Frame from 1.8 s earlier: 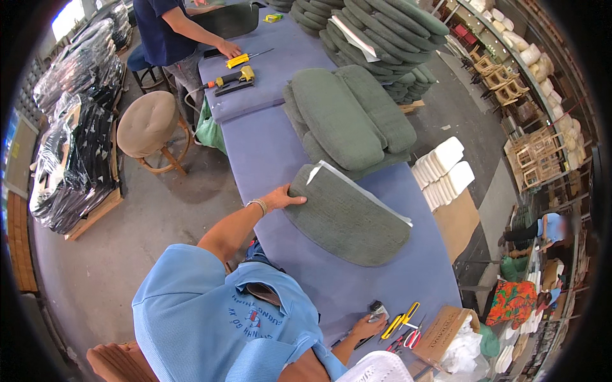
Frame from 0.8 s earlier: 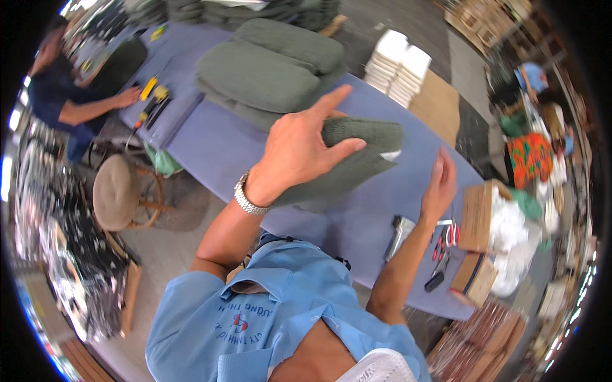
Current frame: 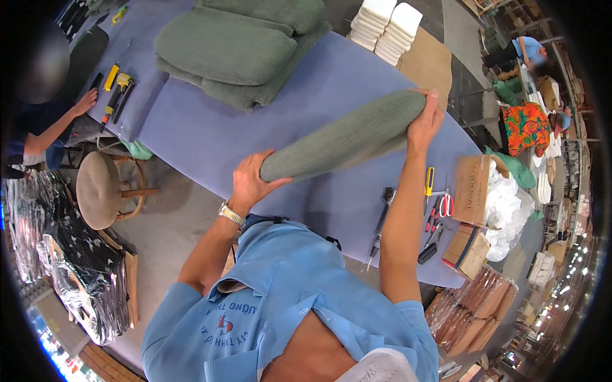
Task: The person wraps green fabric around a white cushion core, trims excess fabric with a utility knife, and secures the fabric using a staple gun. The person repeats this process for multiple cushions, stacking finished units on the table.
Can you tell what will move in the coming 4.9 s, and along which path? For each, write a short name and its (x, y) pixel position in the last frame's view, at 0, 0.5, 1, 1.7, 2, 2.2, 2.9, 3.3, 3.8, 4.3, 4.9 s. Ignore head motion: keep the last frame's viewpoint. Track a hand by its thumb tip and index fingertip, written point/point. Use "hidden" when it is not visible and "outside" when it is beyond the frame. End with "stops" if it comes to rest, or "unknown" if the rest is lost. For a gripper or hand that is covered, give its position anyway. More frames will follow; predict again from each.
green fabric-covered cushion with white core: (344, 138) (320, 145) (327, 137) (374, 125) (378, 141) (372, 148) (284, 150) (251, 171) (340, 154) (348, 169) (330, 162)
left hand: (287, 181)/(271, 152) (250, 153)/(233, 120) (363, 75)/(359, 47) (378, 140)/(361, 89) (368, 165)/(369, 107) (359, 181)/(366, 118) (238, 190)/(235, 133) (196, 230)/(189, 192) (254, 205)/(225, 159) (317, 194)/(294, 129) (318, 170)/(302, 119)
right hand: (437, 92)/(410, 93) (455, 129)/(432, 122) (396, 59)/(371, 63) (425, 61)/(393, 65) (434, 83)/(401, 87) (426, 86)/(396, 98) (375, 123)/(353, 123) (355, 143)/(337, 147) (461, 92)/(444, 89) (444, 129)/(422, 114) (381, 108)/(353, 121)

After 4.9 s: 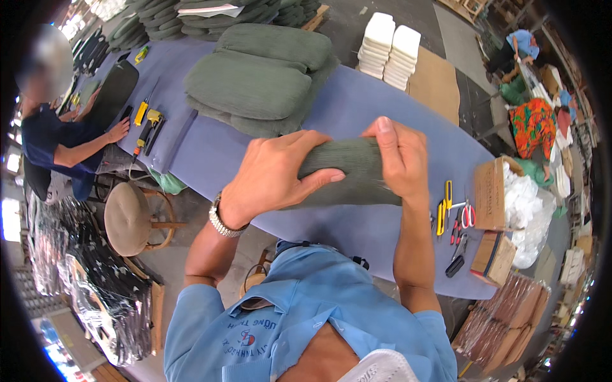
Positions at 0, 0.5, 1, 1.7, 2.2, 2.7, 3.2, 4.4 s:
green fabric-covered cushion with white core: (349, 172) (287, 159) (249, 195) (303, 177) (366, 197) (383, 201) (390, 202) (386, 169)
left hand: (340, 179)/(323, 139) (270, 143)/(256, 118) (198, 139)/(222, 141) (378, 46)/(351, 111) (433, 123)/(430, 142) (423, 154)/(427, 151) (424, 146)/(425, 149) (409, 107)/(415, 119)
right hand: (383, 120)/(365, 137) (352, 149)/(339, 136) (248, 183)/(267, 176) (352, 143)/(340, 172) (430, 156)/(408, 168) (428, 154)/(413, 167) (428, 154)/(415, 165) (402, 134)/(401, 134)

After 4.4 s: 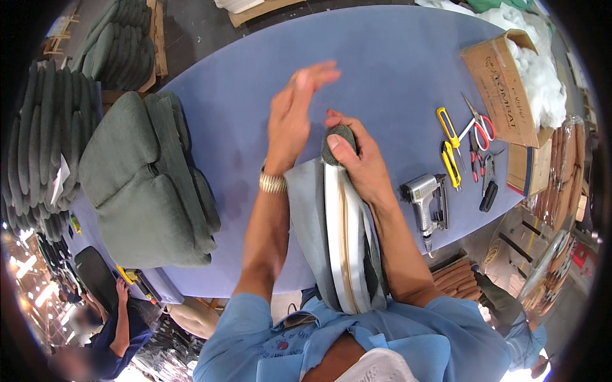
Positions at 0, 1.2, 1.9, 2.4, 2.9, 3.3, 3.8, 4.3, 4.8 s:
green fabric-covered cushion with white core: (339, 227) (343, 212) (345, 217) (341, 214) (339, 209) (336, 213) (343, 214) (344, 224) (304, 259)
silver pneumatic staple gun: (426, 202) (426, 196) (450, 186) (425, 206) (425, 185) (412, 177) (410, 171) (398, 156) (425, 194)
left hand: (307, 89)/(336, 87) (363, 160)/(368, 126) (359, 171)/(364, 120) (358, 174)/(365, 119) (354, 173)/(361, 115) (337, 101)/(366, 114) (342, 98)/(366, 129) (334, 90)/(361, 122) (216, 136)/(276, 162)
right hand: (331, 139)/(331, 125) (416, 210)/(435, 181) (422, 203)/(438, 148) (406, 214)/(388, 162) (399, 204)/(379, 141) (380, 199)/(362, 134) (374, 199)/(352, 130) (369, 182)/(340, 125) (403, 204)/(412, 173)

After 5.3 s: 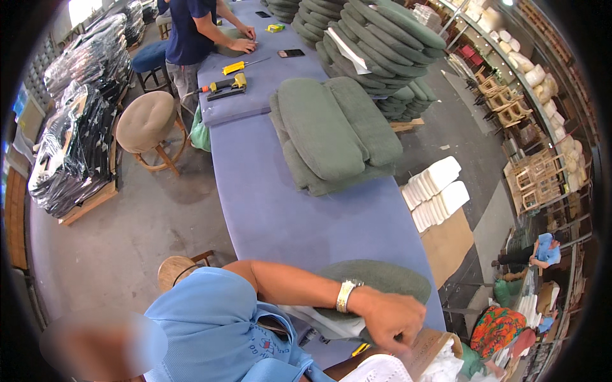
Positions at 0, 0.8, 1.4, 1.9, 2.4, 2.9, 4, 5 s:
green fabric-covered cushion with white core: (359, 289) (368, 296) (340, 263) (285, 230) (319, 238) (330, 274) (318, 257) (304, 280)
silver pneumatic staple gun: (314, 334) (333, 321) stops
left hand: (403, 355)/(388, 340) (388, 327)/(405, 298) (348, 250)/(366, 239) (252, 164)/(275, 177) (272, 152)/(272, 172) (303, 235)/(316, 230) (300, 225)/(317, 221) (308, 256)/(314, 262)
right hand: (385, 311)/(395, 304) (432, 297)/(416, 291) (397, 290)/(384, 273) (326, 295)/(322, 287) (367, 330)/(387, 314) (413, 278)/(405, 260) (331, 217)/(333, 226) (386, 295)/(371, 279)

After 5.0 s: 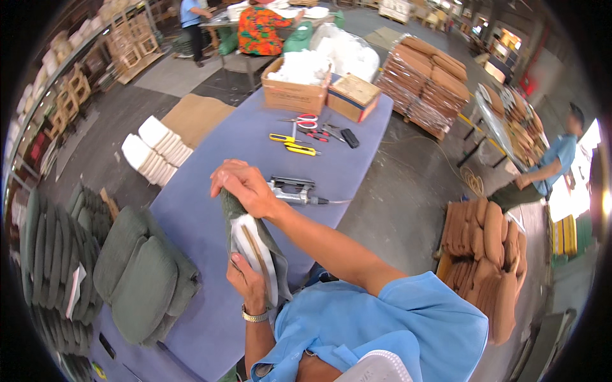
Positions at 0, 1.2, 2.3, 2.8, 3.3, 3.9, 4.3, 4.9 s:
green fabric-covered cushion with white core: (251, 246) (251, 208) (264, 215) (244, 216) (228, 208) (230, 203) (226, 201) (225, 196)
left hand: (234, 254)/(239, 245) (223, 181)/(214, 180) (240, 176)/(222, 168) (214, 181)/(206, 177) (214, 185)/(209, 179) (203, 173)/(219, 169) (204, 173)/(218, 170) (216, 171)/(216, 164)
right hand: (218, 177)/(215, 195) (218, 164)/(214, 170) (223, 158)/(222, 159) (213, 163)/(217, 169) (215, 167)/(218, 174) (216, 164)/(219, 173) (218, 165)/(225, 173) (223, 165)/(231, 173)

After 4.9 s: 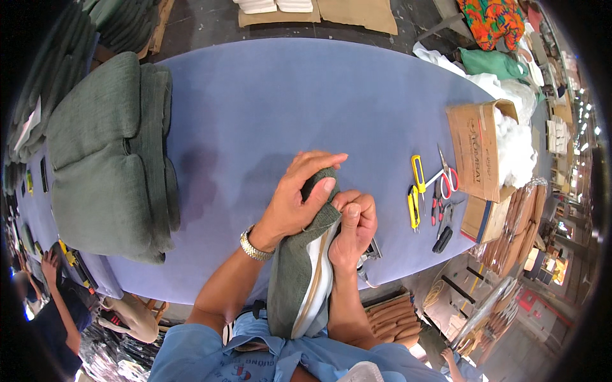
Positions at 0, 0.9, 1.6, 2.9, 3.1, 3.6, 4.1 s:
green fabric-covered cushion with white core: (304, 258) (310, 247) (310, 237) (310, 248) stops
silver pneumatic staple gun: (370, 251) (370, 251) (370, 251) (370, 251) (370, 251) (373, 245) (408, 217)
left hand: (332, 182)/(342, 158) (334, 194)/(340, 162) (321, 193)/(284, 139) (327, 168)/(341, 146) (340, 182)/(349, 160) (338, 193)/(346, 156) (341, 202)/(347, 154)
right hand: (354, 204)/(347, 215) (351, 210)/(348, 221) (311, 143)/(289, 155) (337, 181)/(334, 151) (342, 189)/(342, 159) (347, 242)/(359, 223) (387, 233)/(407, 192)

